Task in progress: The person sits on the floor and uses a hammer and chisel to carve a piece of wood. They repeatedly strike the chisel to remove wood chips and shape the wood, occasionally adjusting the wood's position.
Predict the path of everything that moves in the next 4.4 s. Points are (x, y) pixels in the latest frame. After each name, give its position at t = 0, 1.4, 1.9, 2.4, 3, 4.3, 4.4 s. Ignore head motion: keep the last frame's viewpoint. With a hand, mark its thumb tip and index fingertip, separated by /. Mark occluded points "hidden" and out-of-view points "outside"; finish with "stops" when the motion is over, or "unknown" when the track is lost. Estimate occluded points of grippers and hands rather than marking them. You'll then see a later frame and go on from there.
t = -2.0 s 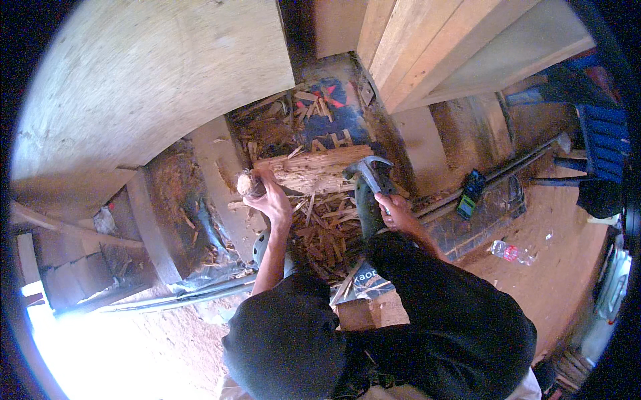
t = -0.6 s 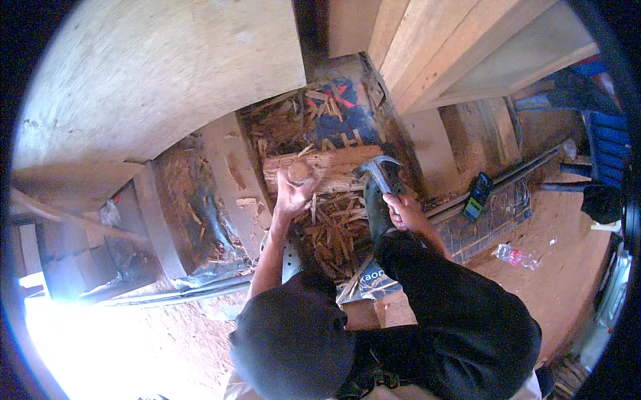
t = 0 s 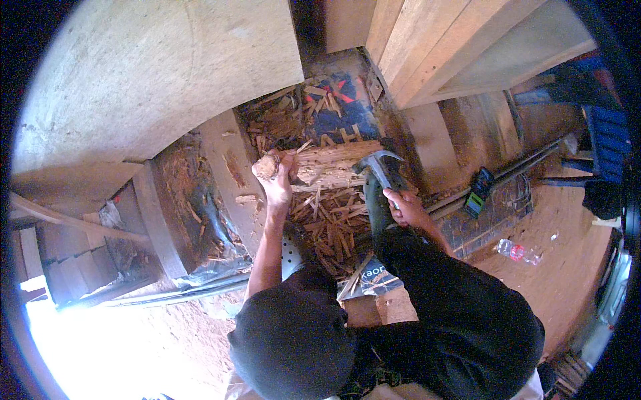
claw hammer: (382, 176) (362, 161) (362, 173) (361, 175) (372, 178) (378, 171) (384, 159)
wooden-handled chisel: (268, 167) (320, 178) (324, 179) (322, 183) (294, 142) (298, 192) (310, 188)
left hand: (287, 155)/(285, 164) (334, 180)/(330, 166) (333, 178)/(329, 163) (333, 180)/(328, 170) (311, 141)/(303, 143) (317, 182)/(312, 180) (326, 183)/(320, 180)
right hand: (385, 191)/(393, 205) (373, 191)/(375, 174) (372, 200)/(377, 183) (373, 200)/(381, 191) (374, 196)/(386, 191) (379, 193)/(381, 183) (385, 190)/(384, 173)

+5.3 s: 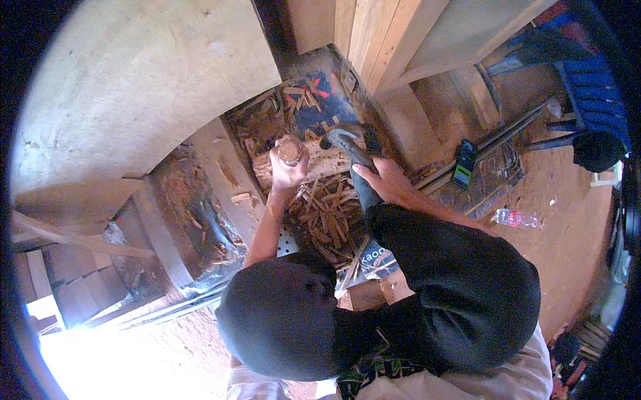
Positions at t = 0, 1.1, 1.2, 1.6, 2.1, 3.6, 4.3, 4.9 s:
claw hammer: (354, 150) (344, 157) (343, 155) (342, 154) (318, 182) (334, 138) (333, 138) (338, 133)
wooden-handled chisel: (289, 152) (268, 133) (252, 141) (267, 182) hidden (242, 182) (257, 187) (264, 186)
left hand: (307, 154)/(298, 146) (288, 134)/(286, 133) (274, 137)/(270, 140) (287, 167)/(284, 177) (239, 226)/(244, 234) (258, 164)/(255, 168) (275, 170)/(268, 173) (278, 167)/(270, 171)
right hand: (356, 169)/(364, 169) (348, 173)/(362, 175) (348, 172)/(361, 173) (347, 169)/(362, 168) (329, 190)/(340, 180) (339, 152)/(350, 155) stops

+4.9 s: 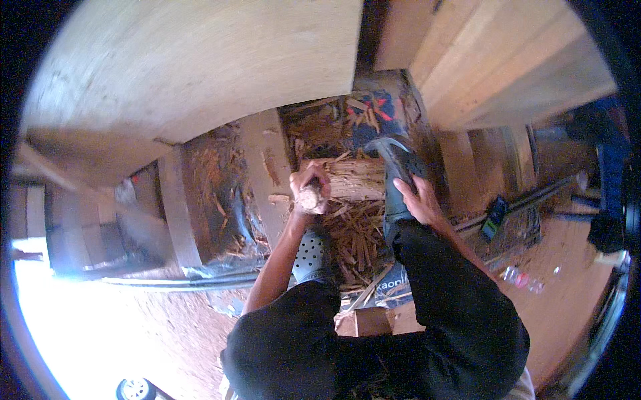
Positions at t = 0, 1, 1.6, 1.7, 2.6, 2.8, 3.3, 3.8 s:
claw hammer: (395, 162) (428, 161) (487, 201) (465, 200) (393, 173) (441, 184) (442, 170) (455, 181)
wooden-handled chisel: (311, 196) (367, 167) (355, 158) (356, 160) (351, 163) (355, 163) (358, 161) (360, 160)
left hand: (331, 181)/(321, 182) (367, 179)/(363, 162) (361, 173)/(354, 154) stops
right hand: (396, 184)/(400, 184) (426, 196)/(432, 176) (452, 215)/(445, 201) (436, 210)/(434, 198) (415, 200)/(422, 189) (425, 203)/(434, 187) (428, 196)/(432, 185) (423, 203)/(428, 184)

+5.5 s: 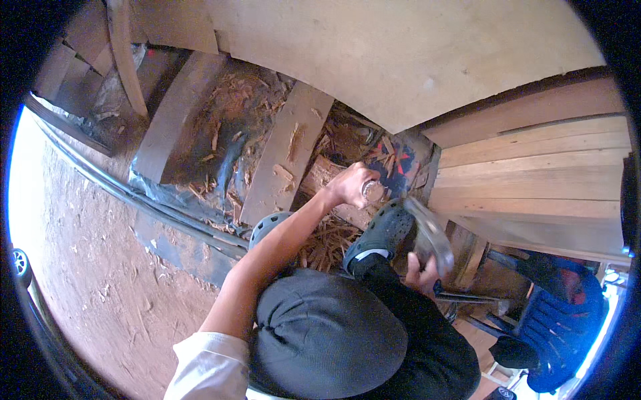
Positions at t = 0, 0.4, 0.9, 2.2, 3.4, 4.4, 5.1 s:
claw hammer: (429, 238) (421, 226) (417, 235) (401, 224) (381, 220) (384, 219) (401, 207)
wooden-handled chisel: (373, 190) (371, 191) (369, 190) (345, 107) (325, 141) (329, 123) (327, 156)
left hand: (365, 201)/(369, 186) (364, 200)/(367, 184) (364, 199)/(367, 184) (358, 119)/(348, 121) (340, 155)/(336, 150) (350, 129)/(339, 139) (345, 164)/(335, 164)
right hand: (404, 254)/(420, 241) (405, 248)/(420, 233) (399, 247)/(414, 240) (395, 239)/(398, 236) (379, 238)/(378, 235) (379, 238)/(382, 238) (398, 233)/(407, 218)

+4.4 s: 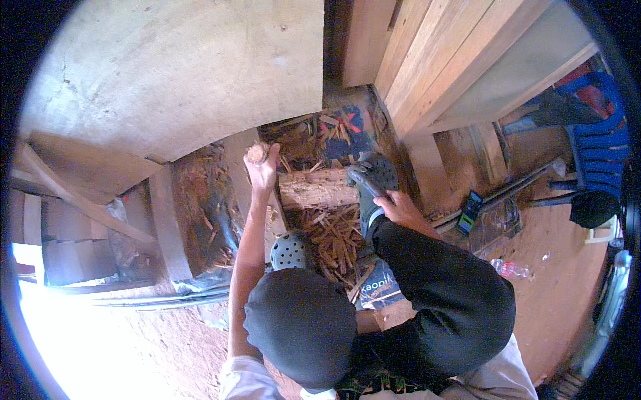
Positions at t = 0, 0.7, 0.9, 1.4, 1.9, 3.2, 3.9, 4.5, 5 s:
claw hammer: (369, 183) (343, 172) (354, 173) (381, 164) (353, 169) (334, 174) (396, 171) (298, 139) (313, 160)
wooden-handled chisel: (258, 154) (281, 175) (291, 167) (299, 162) (291, 164) (257, 171) (292, 168) (281, 163) (282, 163)
left hand: (276, 144)/(275, 158) (299, 169)/(291, 176) (305, 170)/(298, 171) (314, 168)/(301, 162) (301, 166)/(295, 167) (279, 165)/(275, 169) (306, 168)/(296, 173) (295, 163)/(291, 163) (296, 160)/(292, 163)
right hand: (374, 202)/(382, 198) (356, 194)/(356, 175) (359, 201)/(352, 176) (353, 202)/(354, 174) (332, 194)/(338, 174) (344, 191)/(348, 186) (374, 203)/(359, 190) (308, 174)/(306, 150) (313, 190)/(313, 171)

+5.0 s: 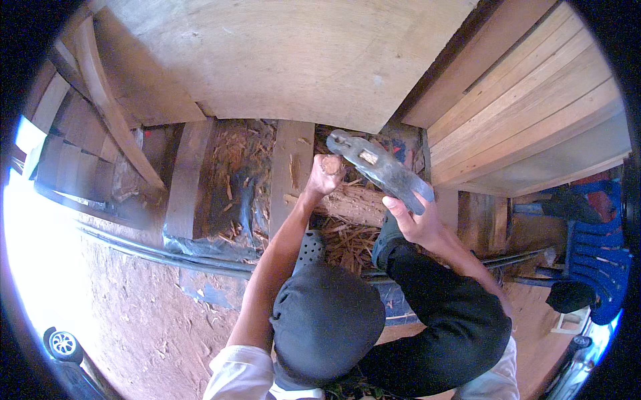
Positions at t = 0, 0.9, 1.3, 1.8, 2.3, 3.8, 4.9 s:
claw hammer: (388, 176) (372, 165) (364, 172) (362, 191) (357, 183) (339, 190) (343, 213)
wooden-handled chisel: (330, 166) (318, 164) (316, 164) (309, 164) (306, 175) (303, 162) (311, 174)
left hand: (345, 168)/(339, 170) (336, 165)/(335, 157) (336, 164)/(335, 155) (331, 175)/(325, 168) (328, 178)/(317, 161) (328, 179)/(323, 165) (331, 184)/(329, 178)
right hand: (380, 201)/(381, 185) (386, 199)/(386, 196) (374, 191)/(377, 193) (369, 211)/(373, 205) (370, 207)/(374, 201) (358, 216)/(363, 205) (370, 230)/(364, 194)

